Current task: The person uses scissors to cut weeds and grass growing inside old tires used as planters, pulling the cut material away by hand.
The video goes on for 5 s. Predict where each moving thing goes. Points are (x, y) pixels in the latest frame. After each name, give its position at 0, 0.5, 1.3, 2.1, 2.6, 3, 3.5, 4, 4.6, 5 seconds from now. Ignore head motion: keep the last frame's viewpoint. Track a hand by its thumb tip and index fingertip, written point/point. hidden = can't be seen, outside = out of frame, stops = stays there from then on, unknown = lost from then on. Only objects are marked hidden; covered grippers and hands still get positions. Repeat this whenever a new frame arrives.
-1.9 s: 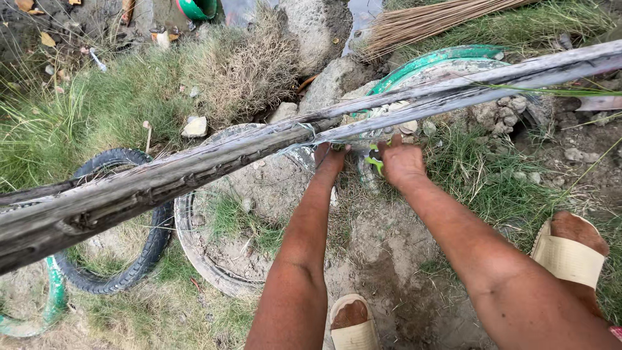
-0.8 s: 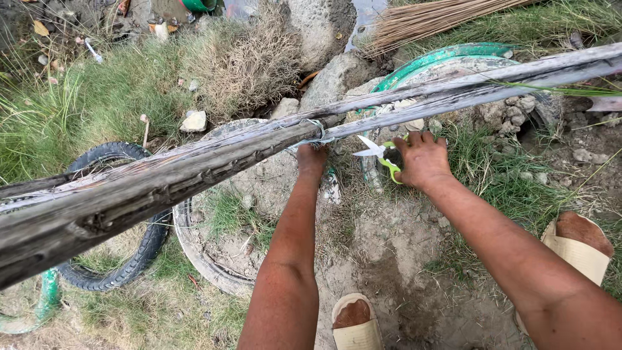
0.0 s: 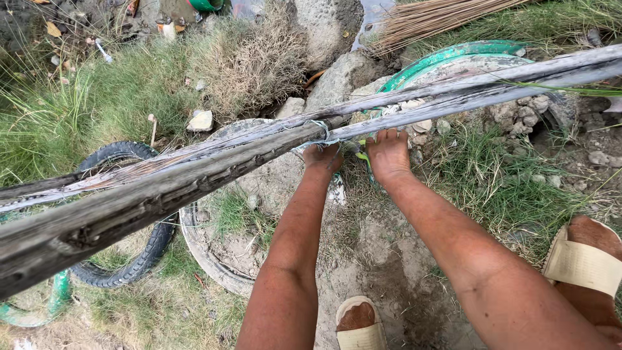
green-handled scissors: (363, 153) (377, 171) (412, 191) (402, 207) (406, 196) (405, 180) (386, 162) (374, 160) (403, 196) (525, 223)
handful of cut weeds: hidden (316, 159) (352, 157) (352, 161) (368, 152) (361, 123) (341, 147) (344, 145) (363, 232) (478, 233)
left hand: (315, 138)/(321, 125) (317, 166)/(310, 153) (354, 185)/(342, 164) (343, 173)/(342, 159) (370, 179)/(367, 159) (360, 146)/(369, 137) (337, 148)/(331, 139) (348, 158)/(337, 148) (375, 228)/(367, 230) (492, 267)/(466, 239)
right hand: (380, 153)/(376, 137) (393, 196)/(393, 157) (419, 223)/(434, 185) (420, 227)/(419, 207) (416, 224)/(427, 190) (416, 207)/(428, 175) (397, 190)/(404, 154) (396, 163)/(391, 153) (430, 213)/(426, 202) (506, 247)/(541, 230)

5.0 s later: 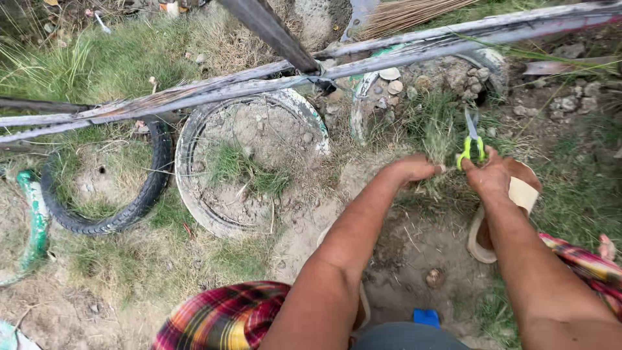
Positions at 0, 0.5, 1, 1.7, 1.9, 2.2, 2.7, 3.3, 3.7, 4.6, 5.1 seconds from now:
green-handled scissors: (472, 142) (463, 161) (440, 154) (332, 202) (335, 183) (296, 147) (260, 144) (294, 211) (297, 229) (308, 214) (297, 233)
left hand: (447, 172)/(429, 161) (345, 130)/(326, 118) (210, 174)/(228, 141) (196, 233)/(181, 212) (228, 262)/(216, 241) (178, 281)/(167, 263) (179, 283)/(168, 264) (257, 294)/(261, 280) (294, 292)/(298, 284) (297, 246)/(300, 232) (295, 261)/(299, 255)
right hand: (459, 162)/(485, 148) (459, 187)/(478, 165) (456, 177)/(449, 135) (350, 218)/(330, 184) (355, 198)/(334, 168) (324, 167)/(311, 140) (278, 163)/(264, 142) (297, 216)/(294, 203) (304, 232)/(297, 220) (311, 223)/(312, 206) (307, 237)/(297, 226)

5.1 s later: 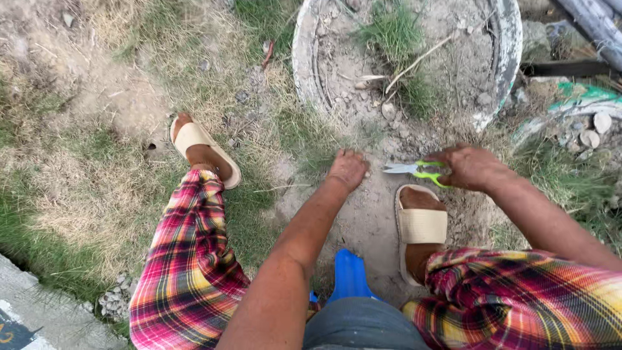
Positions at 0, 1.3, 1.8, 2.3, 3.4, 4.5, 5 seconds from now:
green-handled scissors: (421, 170) (426, 158) (388, 159) (398, 155) (387, 158) (375, 156) (350, 162)
bunch of green grass: hidden (371, 139) (356, 140) (324, 139) (325, 146) (319, 154) (331, 161)
left hand: (359, 174)/(363, 170) (378, 156)/(370, 148) (365, 152)/(352, 138) (334, 143)/(327, 136) (321, 173)/(331, 150) (315, 167)/(323, 147) (319, 170)/(326, 162)
right hand: (436, 188)/(425, 162) (442, 179)/(444, 142) (406, 177)/(398, 145) (418, 174)/(409, 142) (406, 174)/(396, 140) (394, 175)/(384, 142) (364, 179)/(353, 147)

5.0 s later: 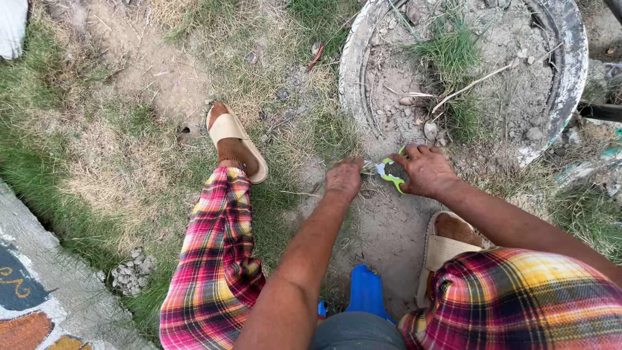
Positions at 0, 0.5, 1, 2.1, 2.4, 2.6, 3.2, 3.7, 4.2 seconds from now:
green-handled scissors: (387, 170) (425, 168) (423, 196) (377, 176) (377, 175) (380, 178) (392, 199) (364, 214) (383, 208)
bunch of green grass: (363, 165) (361, 170) (364, 184) (340, 170) (353, 173) (346, 168) (355, 217) (347, 212) (339, 211)
left hand: (350, 173)/(358, 166) (349, 164)/(353, 161) (371, 194)/(372, 182) (346, 180)/(336, 171) (346, 188)/(351, 170) (345, 188)/(345, 167) (378, 231)/(342, 200) (348, 217)/(345, 207) (352, 217)/(330, 203)
right hand: (400, 190)/(392, 156) (447, 193)/(441, 156) (446, 217)/(437, 180) (395, 193)/(385, 159) (396, 190)/(385, 161) (396, 179)/(388, 170) (419, 210)/(398, 179) (387, 227)/(367, 196) (408, 218)/(384, 188)

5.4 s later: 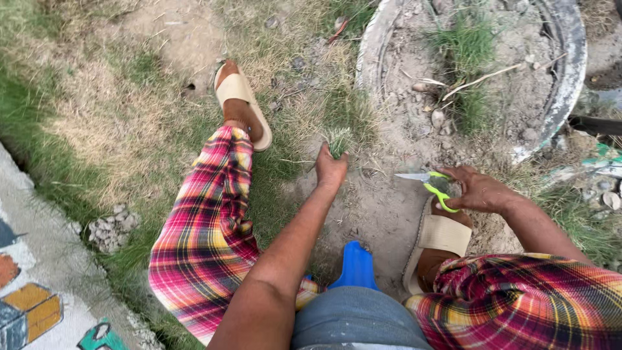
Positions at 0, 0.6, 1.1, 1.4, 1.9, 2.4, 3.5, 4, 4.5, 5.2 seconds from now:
green-handled scissors: (431, 182) (544, 175) (479, 137) (418, 129) (387, 129) (403, 124) (372, 115) (388, 131) (414, 103) (374, 114)
bunch of green grass: (337, 143) (539, 103) (513, 83) stops
clump of dry grass: hidden hidden hidden hidden (362, 120) (353, 114) (326, 97) (328, 93) (330, 97) (334, 90)
left hand: (346, 151)/(338, 147) (488, 114)/(482, 88) (368, 132)/(356, 101) (371, 142)/(372, 111) (364, 126)/(367, 120) (358, 118)/(357, 112) (329, 103)/(321, 90) (327, 96)/(314, 76) (331, 95)/(319, 86) (337, 93)/(328, 79)
right hand: (441, 203)/(435, 168) (536, 187)/(543, 173) (512, 150)/(490, 112) (439, 141)/(427, 110) (406, 146)/(396, 116) (425, 138)/(415, 108) (387, 135)/(383, 102) (406, 131)/(394, 120) (430, 126)/(424, 83) (384, 126)/(383, 108)

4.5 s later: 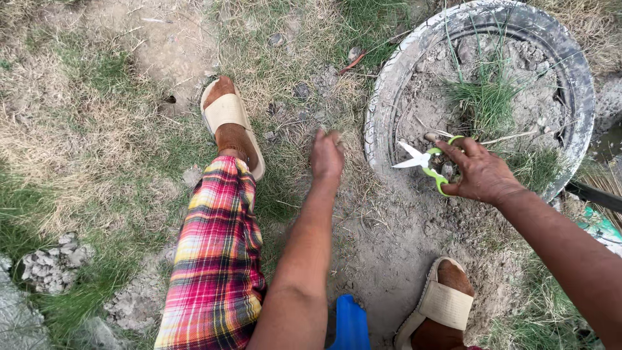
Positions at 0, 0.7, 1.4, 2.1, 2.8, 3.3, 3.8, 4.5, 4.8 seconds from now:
green-handled scissors: (427, 161) (380, 162) (376, 149) (383, 143) (397, 132) (398, 116) (370, 115) (382, 176) (405, 175)
clump of dry grass: (338, 142) (342, 133) (341, 140) (335, 140) (327, 139) (311, 133) (313, 132) (402, 151) (456, 162)
left hand: (341, 141)/(326, 128) (345, 138)/(336, 121) (350, 144)/(337, 132) (337, 163)/(346, 126) (319, 138)/(322, 128) (305, 136)/(296, 127) (306, 135)/(298, 126) (487, 187)/(484, 138) (331, 162)/(328, 121)
right hand: (442, 188)/(438, 143) (391, 177)/(391, 158) (387, 168)/(389, 140) (394, 170)/(401, 131) (404, 162)/(417, 126) (406, 149)/(414, 106) (377, 141)/(385, 104) (388, 213)/(398, 182) (416, 202)/(425, 170)

